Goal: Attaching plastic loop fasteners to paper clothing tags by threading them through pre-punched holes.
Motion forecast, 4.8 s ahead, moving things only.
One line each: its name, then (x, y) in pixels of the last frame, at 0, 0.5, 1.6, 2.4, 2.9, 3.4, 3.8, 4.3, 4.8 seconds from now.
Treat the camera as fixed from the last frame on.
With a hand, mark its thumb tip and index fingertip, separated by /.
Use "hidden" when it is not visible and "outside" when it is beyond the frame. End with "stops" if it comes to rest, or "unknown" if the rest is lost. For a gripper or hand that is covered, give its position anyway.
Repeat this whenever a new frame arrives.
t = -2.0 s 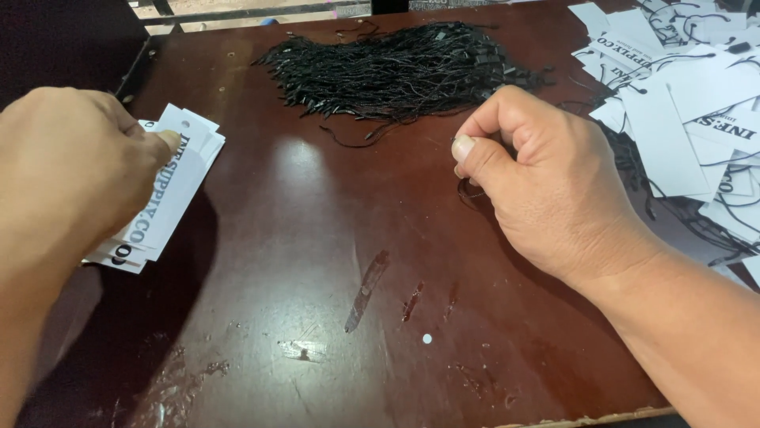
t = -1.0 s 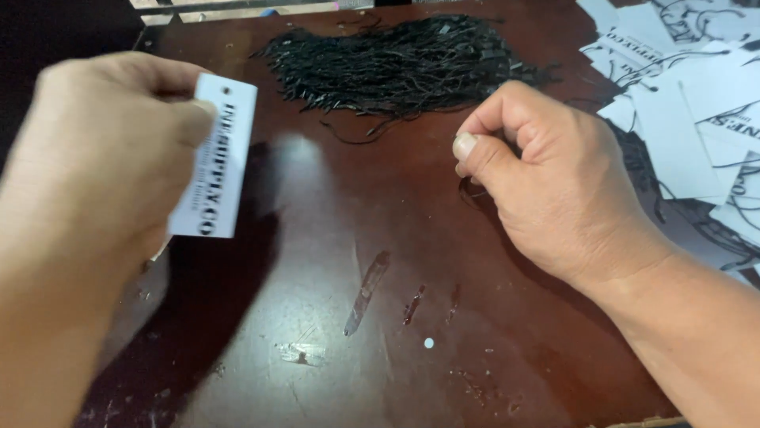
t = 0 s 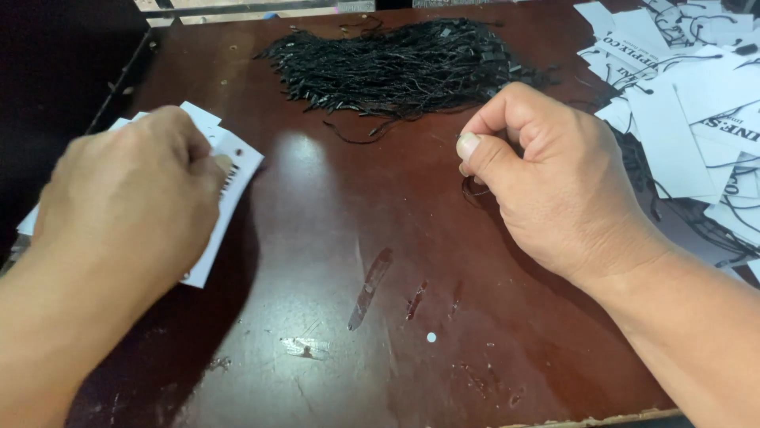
white printed paper tag: (221, 208) (260, 169) (464, 170) (468, 194) (500, 202) (507, 165) (508, 158) (499, 168) (519, 145)
black string loop fastener: (470, 184) (470, 183) (488, 117) hidden hidden (474, 106) (455, 101) (440, 120) (476, 105)
left hand: (215, 156)/(192, 176) (236, 135)/(248, 118) (468, 145)/(509, 135) (470, 119)/(471, 143) (465, 121)/(456, 144) (432, 114)/(438, 131) (405, 93)/(389, 104) (386, 76)/(386, 90) (453, 151)/(434, 147)
right hand: (470, 142)/(470, 161) (470, 142)/(470, 162) (500, 118)/(499, 137) (489, 129)/(486, 155) (505, 132)/(484, 152) (514, 122)/(510, 135) (519, 117)/(510, 123) (510, 127)/(499, 106) (539, 126)/(522, 104)

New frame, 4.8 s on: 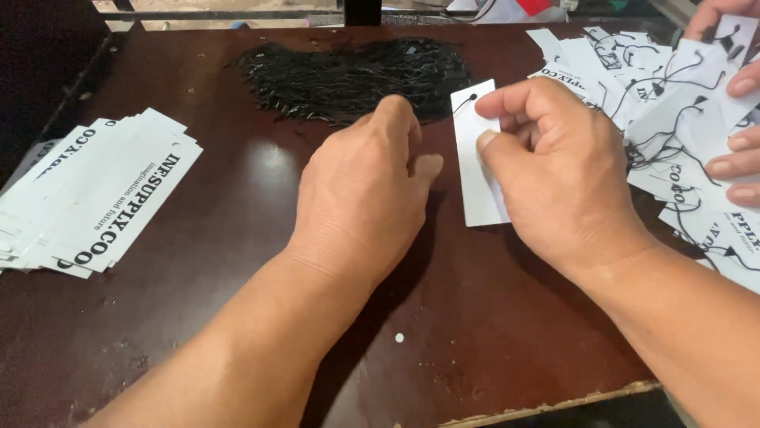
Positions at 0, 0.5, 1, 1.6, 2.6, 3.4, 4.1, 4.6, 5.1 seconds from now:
white printed paper tag: (481, 155) (522, 146) (548, 118) (585, 105) stops
black string loop fastener: (442, 118) (457, 123) (521, 77) (565, 80) stops
black string loop fastener: hidden hidden hidden hidden (444, 110) (447, 113) (500, 102) (501, 104) (515, 100)
left hand: (421, 160)/(404, 155) (410, 152)/(400, 173) (408, 153)/(418, 162) (370, 125)/(386, 141) (298, 140)/(312, 148) (413, 134)/(418, 101) (458, 125)/(450, 126) (463, 105)/(455, 112) (428, 121)/(444, 125)
right hand: (498, 137)/(483, 118) (542, 145)/(525, 138) (555, 144)/(550, 110) (612, 87)/(634, 49) (464, 107)/(458, 115) (481, 123)/(482, 112) (522, 118)/(518, 109) (524, 112)/(529, 104) (557, 105)/(548, 94)

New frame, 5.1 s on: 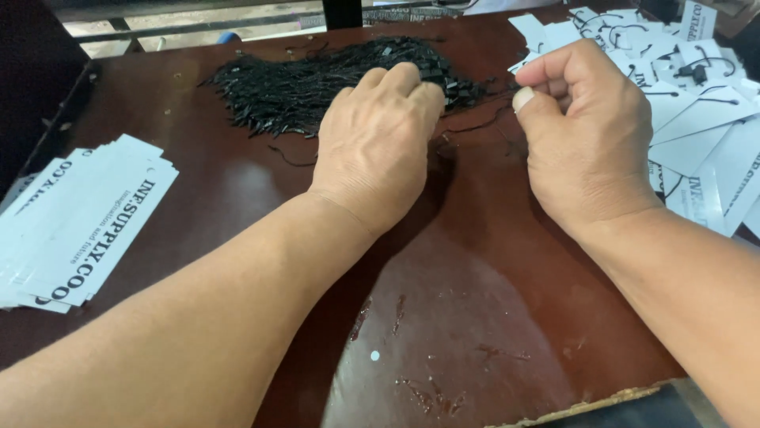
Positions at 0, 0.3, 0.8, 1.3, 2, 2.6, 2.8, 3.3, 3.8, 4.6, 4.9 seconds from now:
white printed paper tag: (119, 228) (119, 228) (119, 228) (119, 228) (119, 228) (119, 228) (119, 228) (119, 228) (118, 214) (39, 179) (110, 158)
black string loop fastener: (489, 95) (501, 93) (491, 106) (441, 137) (400, 148) (402, 153) (404, 146) (405, 167) (437, 202) stops
left hand: (403, 123)/(419, 127) (376, 104)/(395, 104) (316, 115)/(329, 119) (353, 143)/(355, 156) (393, 134)/(381, 136) (392, 149)/(393, 148) (393, 149)/(397, 140) (392, 156)/(406, 139) (147, 177)/(96, 166) (46, 148)/(57, 178) (108, 165)/(137, 139)
right hand: (533, 98)/(523, 87) (549, 100)/(535, 90) (566, 110)/(547, 102) (558, 125)/(514, 117) (391, 159)/(395, 155) (406, 161)/(403, 163) (408, 160)/(400, 150) (399, 176)/(402, 185) (414, 166)/(420, 180) stops

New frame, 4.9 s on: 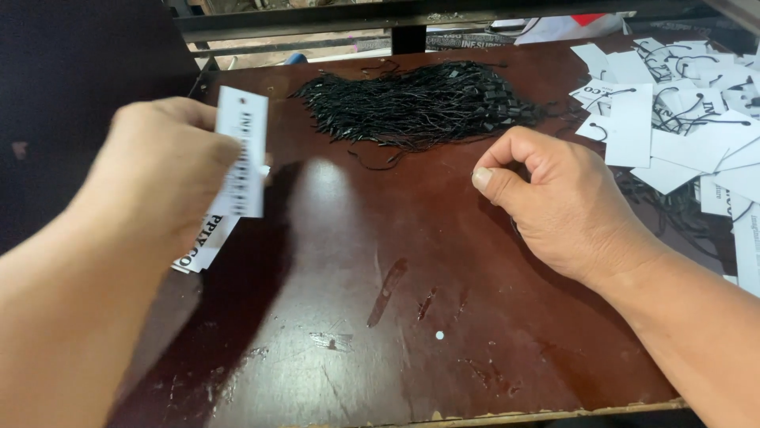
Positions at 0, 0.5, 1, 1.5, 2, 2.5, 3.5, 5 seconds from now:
white printed paper tag: (240, 152) (459, 188) (486, 191) (487, 195) (485, 199) (498, 217) (517, 222) (510, 243)
black string loop fastener: (503, 212) (497, 152) (502, 147) (503, 147) hidden hidden hidden (459, 200)
left hand: (236, 158)/(255, 139) (449, 182)/(472, 161) (478, 189)/(506, 147) (480, 196)/(511, 153) (496, 168)/(506, 160) (477, 155)/(475, 178) (462, 153)/(459, 173) (440, 195)/(437, 201)
right hand: (484, 173)/(486, 190) (504, 155)/(498, 165) (510, 149)/(508, 161) (509, 148)/(508, 165) (511, 152)/(504, 166) (491, 159)/(490, 176) (490, 180)/(470, 177) (535, 148)/(518, 139)

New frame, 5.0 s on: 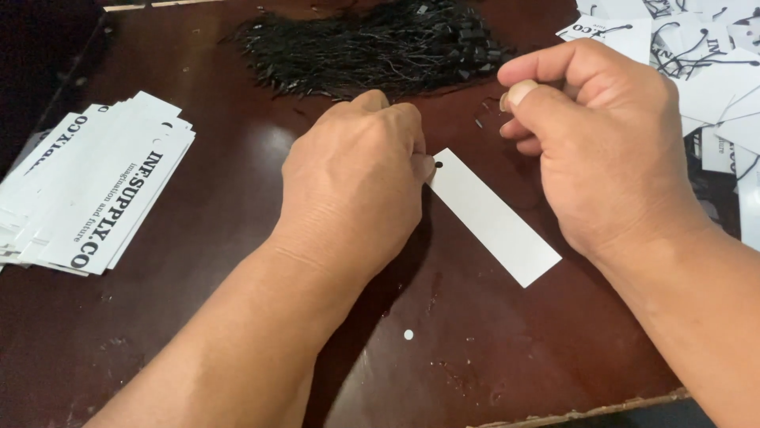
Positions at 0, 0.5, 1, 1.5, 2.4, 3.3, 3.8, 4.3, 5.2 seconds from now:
white printed paper tag: (492, 216) (466, 198) (434, 210) (453, 176) (459, 154) (531, 104) (679, 72) (730, 57) (713, 68)
black string loop fastener: (431, 165) (412, 115) (396, 121) (377, 106) (405, 100) (441, 55) (625, 41) (691, 33) hidden
left hand: (408, 159)/(405, 167) (388, 89)/(378, 114) (308, 48)/(322, 70) (314, 47)/(312, 70) (385, 84)/(390, 113) (341, 45)/(337, 80) (373, 63)/(367, 88) (377, 75)/(372, 98) (362, 69)/(361, 93)
right hand: (522, 96)/(501, 85) (437, 167)/(433, 126) (432, 179)/(440, 158) (427, 171)/(457, 128) (452, 157)/(465, 134) (542, 93)/(542, 87) (677, 64)/(686, 31) (724, 63)/(738, 19) (680, 35)/(673, 9)

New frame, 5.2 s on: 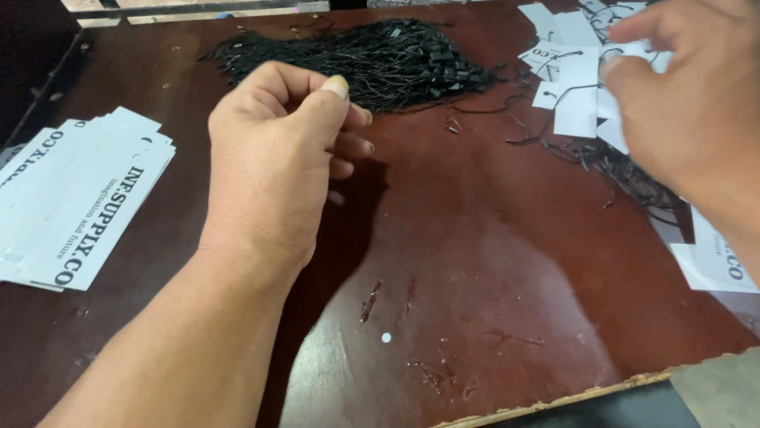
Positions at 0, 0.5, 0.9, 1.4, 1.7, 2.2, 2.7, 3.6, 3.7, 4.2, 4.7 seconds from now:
black string loop fastener: hidden hidden hidden hidden (443, 94) (450, 80) (442, 58) (432, 113) (430, 101) (430, 74) (407, 105)
left hand: (337, 90)/(337, 111) (321, 106)/(327, 115) (326, 103)/(330, 116) (326, 113)/(335, 120) (330, 114)/(336, 124) (330, 118)/(341, 130) (370, 136)/(373, 138) (390, 93)/(382, 104) (371, 61)/(364, 74) (302, 29)/(308, 47) (260, 127)/(274, 135)
right hand: (621, 60)/(614, 38) (479, 85)/(468, 76) (486, 81)/(474, 70) (469, 86)/(466, 81) (474, 86)/(470, 91) (492, 65)/(492, 72) (504, 47)/(499, 41) (472, 136)/(471, 121) (482, 130)/(478, 119) (548, 98)/(537, 86) (547, 103)/(532, 95)

